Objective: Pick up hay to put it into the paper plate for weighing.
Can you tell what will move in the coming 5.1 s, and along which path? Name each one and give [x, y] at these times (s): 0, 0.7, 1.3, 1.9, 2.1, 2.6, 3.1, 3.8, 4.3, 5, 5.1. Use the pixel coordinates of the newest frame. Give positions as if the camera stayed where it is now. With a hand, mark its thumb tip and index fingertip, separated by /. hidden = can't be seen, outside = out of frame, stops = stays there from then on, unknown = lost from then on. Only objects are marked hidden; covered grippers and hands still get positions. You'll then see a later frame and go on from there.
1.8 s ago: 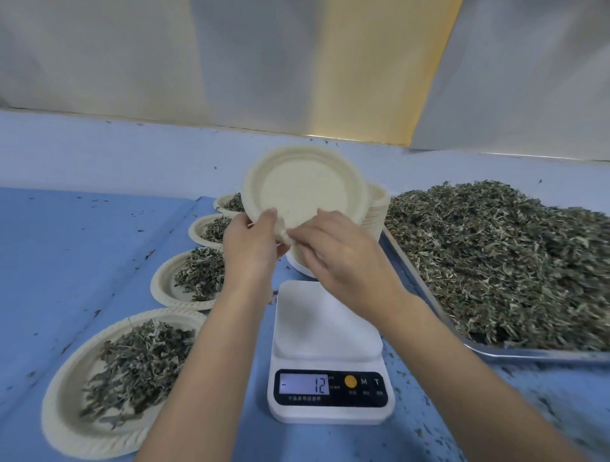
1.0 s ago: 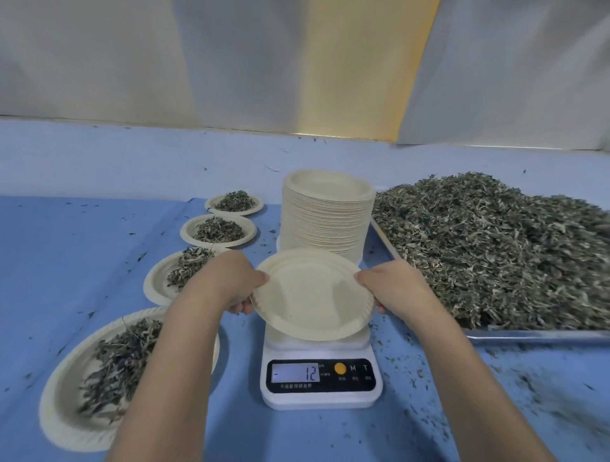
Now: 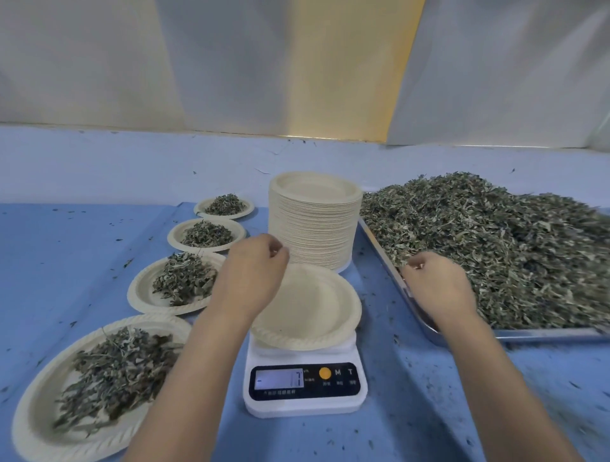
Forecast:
handful of hay: hidden hidden hidden hidden [425, 269] [433, 246] [319, 241] [285, 266] [278, 267] [248, 249] [248, 250]
left hand: [283, 242]/[285, 250] [364, 226]/[381, 236] [369, 235]/[383, 246] [374, 242]/[389, 255] [372, 244]/[386, 255] [354, 241]/[370, 253] [268, 219]/[290, 234] [269, 231]/[285, 239] [253, 237]/[273, 241] [232, 229]/[246, 235] [233, 229]/[246, 235]
right hand: [406, 264]/[406, 261] [420, 269]/[412, 248] [406, 279]/[393, 258] [418, 280]/[405, 270] [413, 267]/[413, 267] [453, 221]/[443, 220] [328, 211]/[323, 223] [271, 254]/[273, 239] [279, 243]/[281, 244] [288, 243]/[293, 247] [294, 237]/[297, 240]

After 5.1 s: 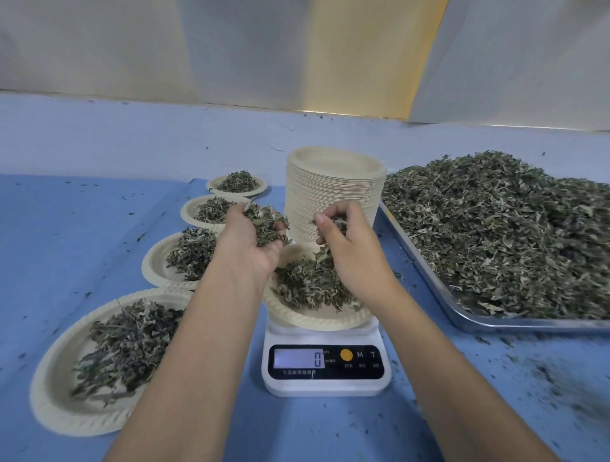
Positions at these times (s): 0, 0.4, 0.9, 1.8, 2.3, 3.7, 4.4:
handful of hay: [266, 225] [270, 226] [272, 228] [270, 230] [283, 231] stops
left hand: [251, 202]/[265, 208] [255, 204]/[271, 211] [259, 206]/[274, 211] [255, 208]/[271, 213] [269, 211]/[284, 211] [273, 198]/[292, 203] [269, 206]/[281, 202]
right hand: [317, 212]/[319, 216] [350, 197]/[346, 195] [349, 200]/[339, 199] [332, 209]/[309, 220] [310, 219]/[307, 199] [284, 232]/[287, 212] [298, 222]/[296, 215]

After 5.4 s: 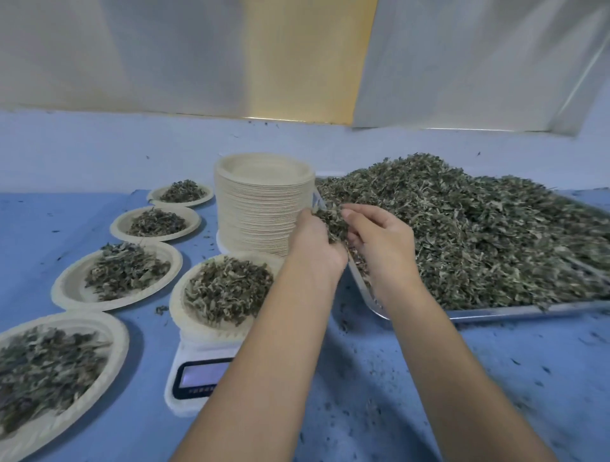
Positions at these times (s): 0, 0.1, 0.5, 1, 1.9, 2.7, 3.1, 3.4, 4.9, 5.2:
paper plate: [232, 296] [232, 296] [232, 296] [232, 296] [232, 296] [239, 296] [233, 291] [203, 274] [93, 196] [99, 194]
handful of hay: [332, 224] [346, 228] [396, 258] hidden hidden hidden hidden hidden hidden hidden
left hand: [314, 207]/[330, 209] [325, 212]/[337, 215] [390, 230]/[391, 237] [382, 228]/[398, 225] [247, 221]/[264, 207] [190, 251]/[206, 238] [191, 265]/[198, 249] [166, 254]/[167, 232] [88, 211]/[82, 214] [95, 213]/[94, 209]
right hand: [344, 213]/[339, 204] [359, 219]/[355, 213] [401, 241]/[392, 234] [411, 247]/[404, 226] [303, 238]/[288, 226] [292, 252]/[274, 236] [288, 248]/[271, 233] [264, 240]/[246, 221] [159, 184]/[165, 193] [149, 187]/[150, 198]

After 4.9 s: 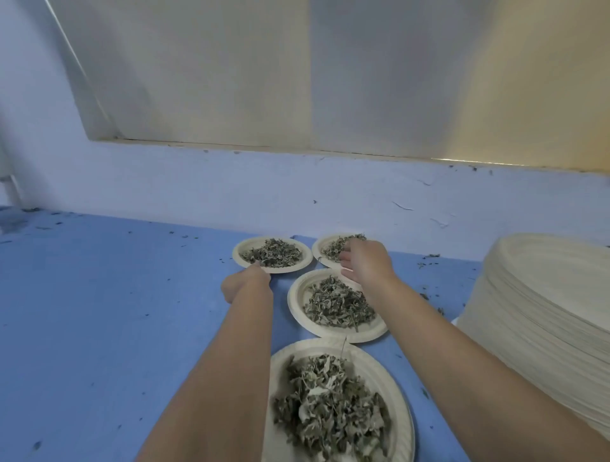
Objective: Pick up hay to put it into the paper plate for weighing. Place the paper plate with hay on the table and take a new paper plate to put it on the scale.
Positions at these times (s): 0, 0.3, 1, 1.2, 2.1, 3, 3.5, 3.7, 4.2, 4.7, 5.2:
paper plate: [567, 281] [567, 281] [567, 281] [567, 281] [567, 281] [600, 283] outside outside [586, 258] outside outside
left hand: [261, 269]/[256, 273] [265, 269]/[266, 266] [273, 250]/[268, 254] [269, 248]/[267, 258] [394, 276]/[423, 271] [538, 385]/[589, 381] [561, 405]/outside [556, 410]/outside [567, 315]/[595, 336] [594, 452]/outside outside/[476, 446]
right hand: [347, 249]/[347, 258] [340, 256]/[335, 268] [316, 247]/[303, 247] [313, 252]/[300, 254] [471, 270]/[444, 258] outside/[603, 303] outside/[600, 293] outside outside/[545, 324] outside outside

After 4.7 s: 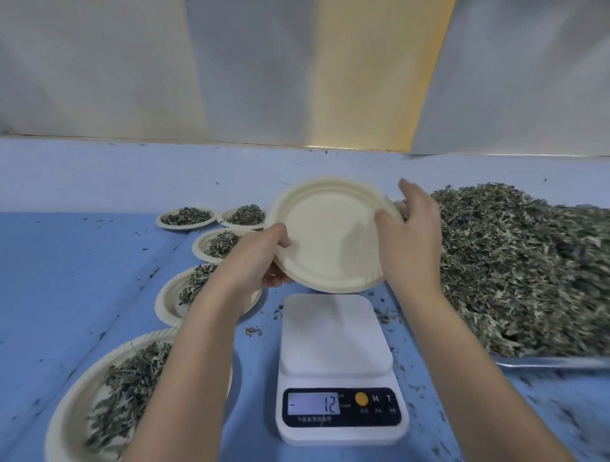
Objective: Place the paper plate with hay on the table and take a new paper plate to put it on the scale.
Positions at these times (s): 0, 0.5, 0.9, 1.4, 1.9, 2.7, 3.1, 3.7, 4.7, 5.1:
paper plate: [335, 234] [322, 305] [323, 322] [331, 327] stops
left hand: [287, 243]/[293, 249] [271, 279]/[272, 272] [270, 293]/[270, 302] [276, 279]/[263, 287] [403, 261]/[399, 276] [419, 252]/[439, 267] [421, 254]/[442, 267] [419, 254]/[437, 269] [422, 266]/[440, 280] [420, 266]/[437, 278]
right hand: [383, 210]/[396, 175] [365, 273]/[363, 260] [361, 287]/[359, 283] [378, 267]/[374, 272] [458, 293]/[465, 285] [440, 268]/[453, 262] [448, 284]/[462, 281] [432, 267]/[431, 252] [439, 289]/[431, 281] [463, 259]/[460, 262]

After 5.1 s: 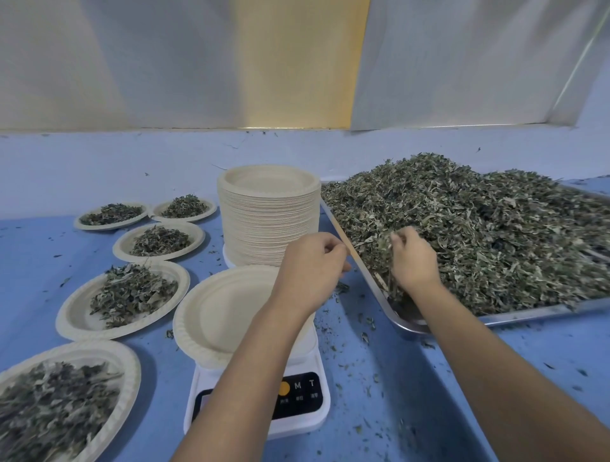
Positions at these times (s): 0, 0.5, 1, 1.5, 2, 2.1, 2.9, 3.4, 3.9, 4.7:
handful of hay: [387, 259] [392, 225] [249, 234] [229, 261] [224, 265] [222, 261] [188, 255] [212, 258] [221, 261] [196, 257]
left hand: [342, 242]/[358, 253] [313, 236]/[325, 237] [198, 217]/[235, 225] [215, 228]/[240, 234] [207, 234]/[227, 230] [199, 236]/[208, 238] [171, 234]/[177, 234] [207, 234]/[215, 233] [220, 237]/[223, 240] [192, 236]/[192, 226]
right hand: [395, 230]/[394, 234] [405, 207]/[392, 199] [250, 195]/[242, 207] [210, 253]/[209, 234] [219, 237]/[216, 236] [228, 229]/[223, 229] [233, 244]/[232, 253] [242, 213]/[233, 213] [219, 239]/[211, 239] [247, 242]/[244, 244]

